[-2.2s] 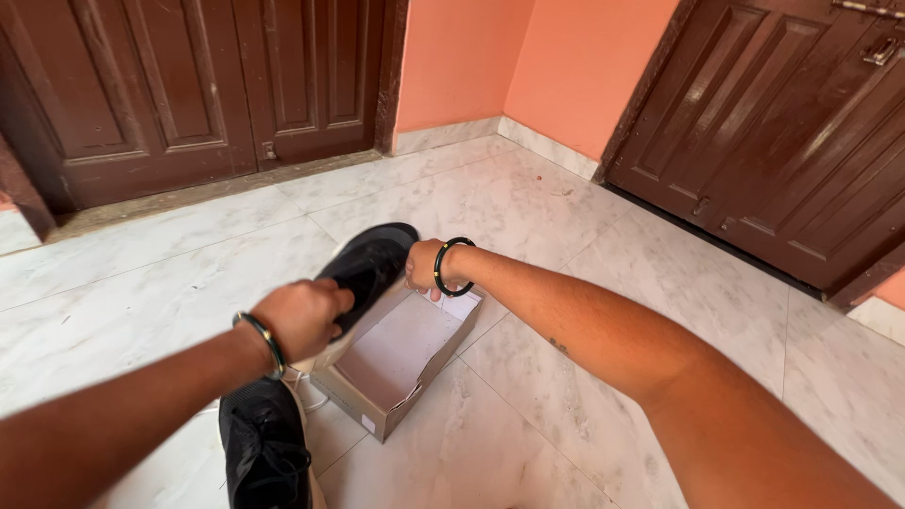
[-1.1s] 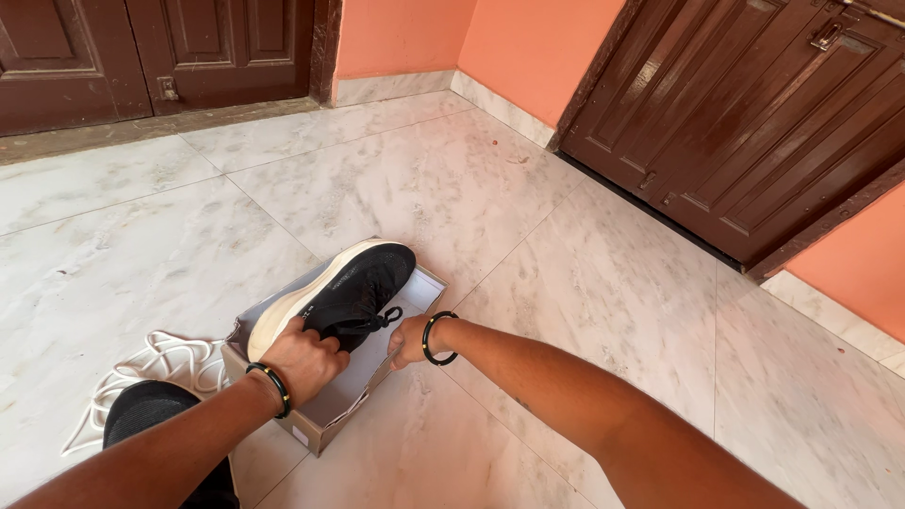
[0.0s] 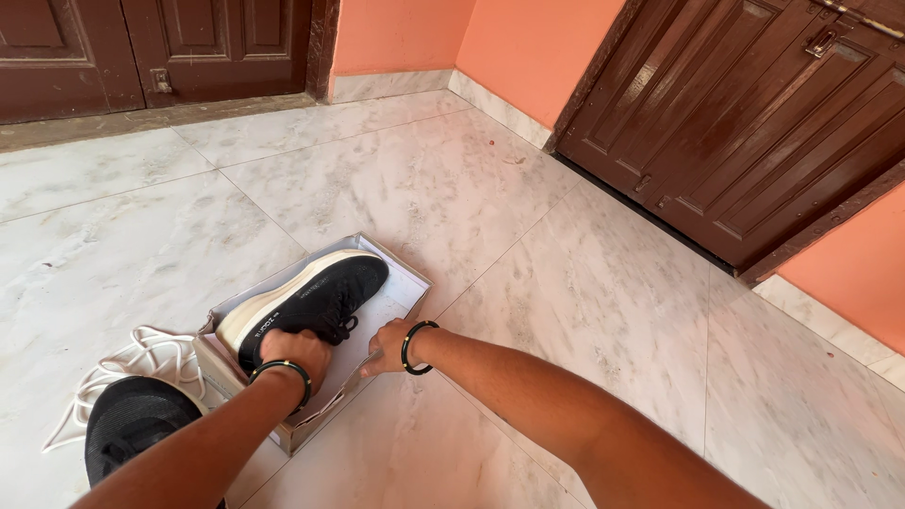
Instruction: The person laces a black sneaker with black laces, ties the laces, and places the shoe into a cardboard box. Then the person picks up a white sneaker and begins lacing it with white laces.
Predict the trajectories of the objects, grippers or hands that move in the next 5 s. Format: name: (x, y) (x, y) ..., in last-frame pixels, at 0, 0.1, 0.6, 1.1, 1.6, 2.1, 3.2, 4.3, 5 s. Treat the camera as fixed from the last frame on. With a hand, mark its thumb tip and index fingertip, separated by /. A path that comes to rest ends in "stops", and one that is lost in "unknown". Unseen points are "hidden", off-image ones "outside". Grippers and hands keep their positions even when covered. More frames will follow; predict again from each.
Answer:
black sneaker with cream sole: (304, 305) (304, 305) (302, 298) (304, 298) (299, 303) (300, 308) (334, 296) stops
black sneaker with cream sole: (141, 436) (141, 436) (141, 436) (141, 436) (141, 436) (141, 436) (173, 504) (242, 342) (292, 345)
grey cardboard shoebox: (314, 346) (314, 347) (312, 343) (313, 339) (303, 339) (309, 352) (312, 347) (327, 366) (304, 359)
left hand: (308, 369)/(308, 356) (315, 353)/(317, 339) (322, 359)/(346, 334) (319, 343)/(326, 327) (313, 339)/(316, 325) (318, 354)/(341, 322) outside/(136, 466) (205, 304)/(223, 294) (283, 303)/(278, 307)
right hand: (362, 377)/(375, 347) (361, 377)/(374, 347) (360, 381)/(372, 347) (366, 386)/(376, 355) (361, 394)/(367, 361) (359, 395)/(355, 356) (271, 431)/(262, 399) (387, 376)/(388, 362) (384, 355)/(389, 344)

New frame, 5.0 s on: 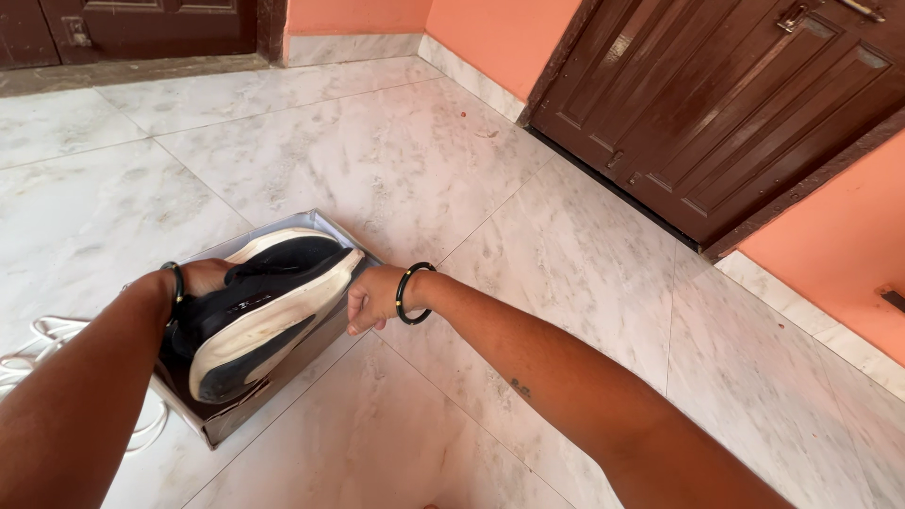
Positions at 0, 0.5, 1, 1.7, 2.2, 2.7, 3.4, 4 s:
black sneaker with cream sole: (262, 322) (291, 325) (283, 325) (290, 331) (301, 330) (305, 324) (302, 320) (314, 270)
grey cardboard shoebox: (266, 339) (286, 327) (259, 328) (265, 317) (275, 313) (279, 313) (279, 313) (275, 270)
left hand: (251, 279)/(247, 283) (261, 271)/(281, 255) (206, 290)/(217, 256) (215, 329)/(223, 280) (222, 307)/(234, 268) (233, 331)/(249, 284) (244, 345)/(248, 298) (186, 292)/(184, 280)
right hand: (354, 336)/(360, 324) (351, 336)/(360, 323) (333, 313)/(345, 305) (259, 394)/(224, 317) (263, 389)/(239, 327) (244, 403)/(236, 343) (250, 368)/(256, 325) (277, 312)/(281, 266)

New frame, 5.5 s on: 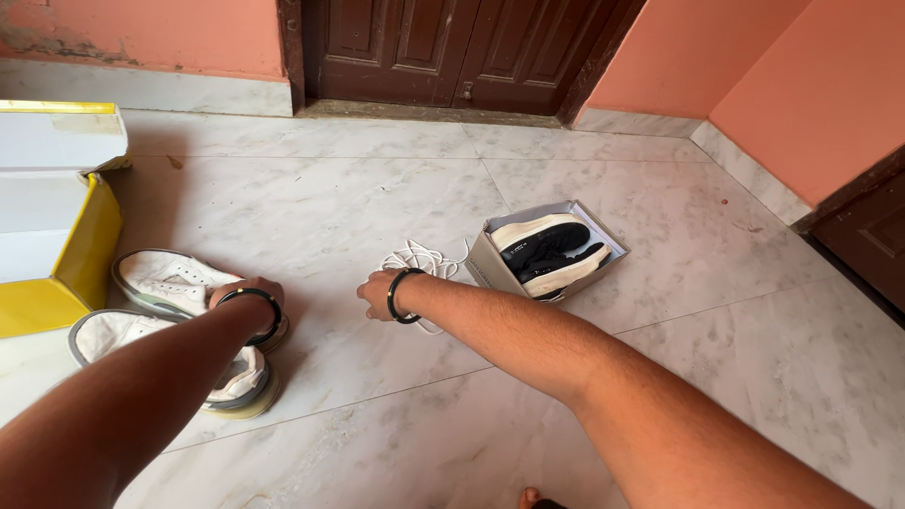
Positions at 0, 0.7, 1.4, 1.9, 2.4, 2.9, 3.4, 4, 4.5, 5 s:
white sneaker with grey trim: (191, 287) (271, 298) (330, 324) stops
white shoelace: (417, 263) (417, 263) (417, 263) (417, 263) (403, 272) (420, 292) (370, 263) (356, 285) (332, 256) (342, 225)
left hand: (271, 317)/(265, 307) (334, 340)/(344, 346) (384, 381)/(350, 377) (354, 306)/(339, 305) (354, 301)/(338, 301) (362, 283)/(355, 268) (360, 227)/(356, 227) (330, 237)/(327, 242) (322, 188)/(328, 197) (268, 155)/(271, 155)
right hand: (371, 316)/(363, 297) (431, 305)/(424, 299) (396, 318)/(386, 300) (391, 315)/(383, 303) (392, 321)/(395, 313) (372, 279)/(380, 280) (360, 217)/(364, 225) (347, 262)/(351, 260) (333, 279)/(329, 241) (347, 224)/(342, 232)

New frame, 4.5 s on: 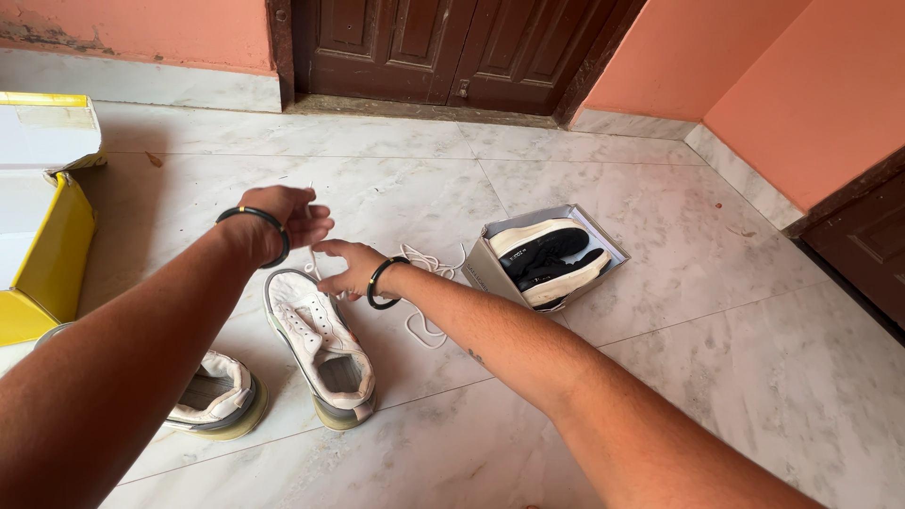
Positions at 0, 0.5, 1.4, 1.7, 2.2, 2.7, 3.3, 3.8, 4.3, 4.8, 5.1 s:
white shoelace: (318, 266) (330, 233) (363, 254) (352, 217) (343, 209) (334, 197) (304, 179) (330, 211) (299, 200) (253, 142) (283, 180)
left hand: (307, 193)/(314, 203) (248, 158)/(251, 159) (316, 228)/(316, 232) (243, 184)/(242, 195) (301, 189)/(299, 190) (318, 203)/(313, 202) (168, 134)/(168, 146) (296, 223)/(291, 193) (305, 168)/(293, 174) (164, 104)/(166, 114) (245, 149)/(255, 140)
right hand: (319, 290)/(315, 249) (335, 232)/(329, 240) (338, 221)/(340, 233) (357, 213)/(357, 225) (352, 197)/(353, 212) (335, 188)/(335, 204) (375, 195)/(376, 208) (335, 180)/(338, 196) (326, 167)/(330, 188) (359, 172)/(359, 189) (346, 174)/(349, 193)

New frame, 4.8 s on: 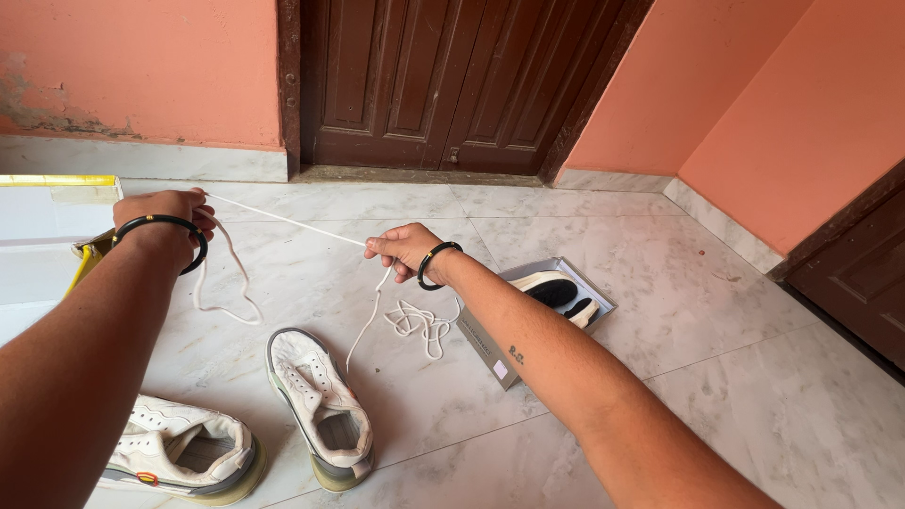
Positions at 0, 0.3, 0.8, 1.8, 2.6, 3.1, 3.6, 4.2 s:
white shoelace: (276, 221) (300, 252) (309, 285) (304, 289) (279, 279) (209, 237) (220, 268) (199, 348)
left hand: (203, 194)/(204, 201) (269, 228)/(278, 219) (320, 256)/(314, 262) (304, 260)/(308, 254) (281, 253)/(270, 264) (172, 222)/(158, 241) (201, 248)/(196, 264) (222, 301)/(200, 312)
right hand: (368, 243)/(369, 257) (357, 245)/(359, 261) (334, 246)/(337, 263) (325, 253)/(329, 269) (314, 253)/(315, 270) (318, 259)/(320, 275) (303, 295)/(295, 281) (264, 345)/(261, 331)

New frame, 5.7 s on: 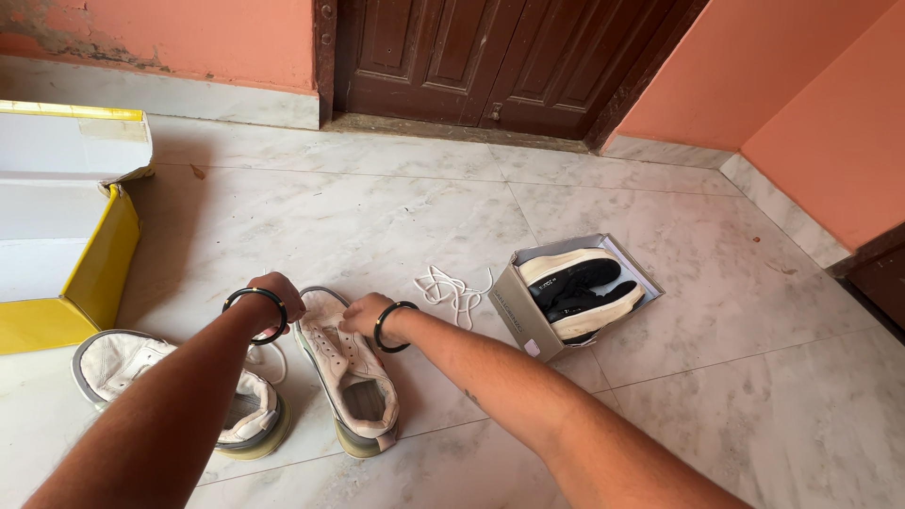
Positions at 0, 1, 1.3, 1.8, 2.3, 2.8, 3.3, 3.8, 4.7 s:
white sneaker with grey trim: (348, 370) (351, 381) (352, 379) (351, 379) (350, 376) (349, 378) (349, 380) (345, 385) (341, 393)
white shoelace: (266, 353) (247, 327) (243, 329) stops
left hand: (300, 312)/(299, 315) (305, 334)/(299, 330) (303, 330)/(300, 323) (305, 335)/(301, 334) (306, 340)/(305, 340) (318, 332)/(309, 330) (322, 352)/(312, 336) (306, 346)/(306, 325) (311, 344)/(310, 331)
right hand: (339, 327)/(345, 317) (324, 296)/(324, 322) (328, 292)/(329, 319) (330, 291)/(333, 319) (333, 289)/(330, 321) (333, 292)/(331, 322) (328, 307)/(324, 332) (322, 346)/(321, 345) (320, 352)/(310, 352)

